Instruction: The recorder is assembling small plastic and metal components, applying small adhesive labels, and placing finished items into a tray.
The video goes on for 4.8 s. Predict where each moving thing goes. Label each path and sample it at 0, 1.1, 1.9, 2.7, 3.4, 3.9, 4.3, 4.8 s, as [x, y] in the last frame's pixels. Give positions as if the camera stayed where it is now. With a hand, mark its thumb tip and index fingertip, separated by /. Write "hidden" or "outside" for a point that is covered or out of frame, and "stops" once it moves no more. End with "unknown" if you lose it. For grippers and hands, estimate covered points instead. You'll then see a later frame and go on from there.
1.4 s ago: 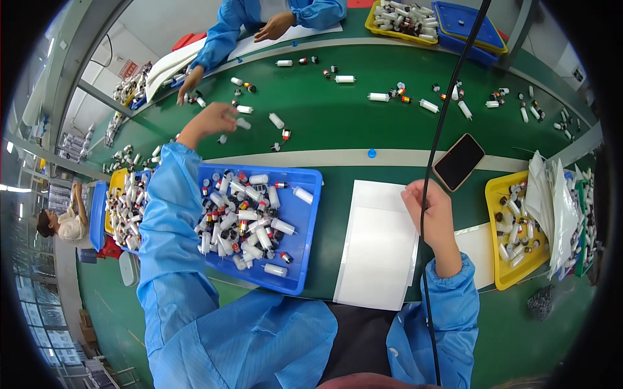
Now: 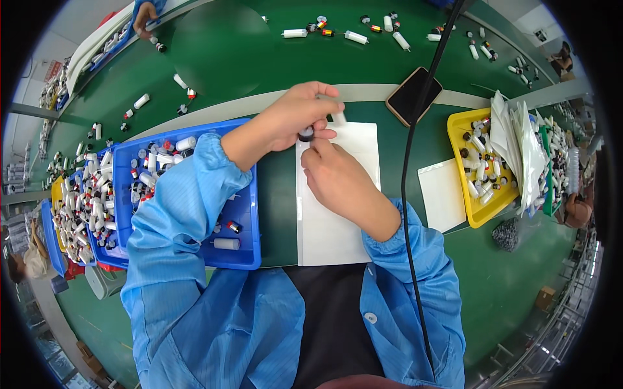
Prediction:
white cylindrical component with black and red parts: [336, 113] [336, 117] [338, 117] [326, 56] [315, 68] [326, 78] [333, 88] [325, 95]
small white adhesive label: hidden hidden hidden [366, 81] [365, 82] [343, 101] [344, 102] [358, 110]
small white adhesive label: hidden hidden hidden [392, 67] [387, 66] [368, 68] [371, 74] [374, 63]
left hand: [342, 103]/[337, 97] [331, 126]/[331, 117] [336, 123]/[334, 117] [330, 83]/[346, 75] [338, 97]/[339, 77] [342, 104]/[345, 86] [344, 109]/[348, 92] [350, 110]/[366, 86]
right hand: [317, 174]/[314, 161] [314, 178]/[315, 165] [335, 167]/[337, 159] [344, 114]/[383, 75] [356, 104]/[389, 75] [356, 100]/[372, 78] [356, 101]/[373, 83] [367, 99]/[377, 73]

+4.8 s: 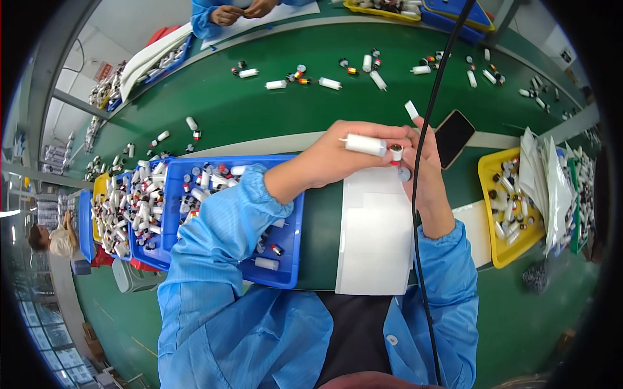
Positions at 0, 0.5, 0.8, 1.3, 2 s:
white cylindrical component with black and red parts: [366, 145] [265, 101] stops
white cylindrical component with black and red parts: [276, 85] [276, 85] [275, 69] [373, 114] [371, 107]
small white adhesive label: [412, 110] [391, 137] [392, 132] [399, 120] [403, 121]
left hand: [388, 155]/[403, 133] [260, 93]/[261, 81] [273, 76]/[266, 72] [347, 97]/[370, 116] [382, 133]/[385, 111]
right hand: [404, 144]/[415, 119] [394, 142]/[394, 143] [395, 142]/[398, 139] [373, 161]/[400, 130] [391, 148]/[408, 131]

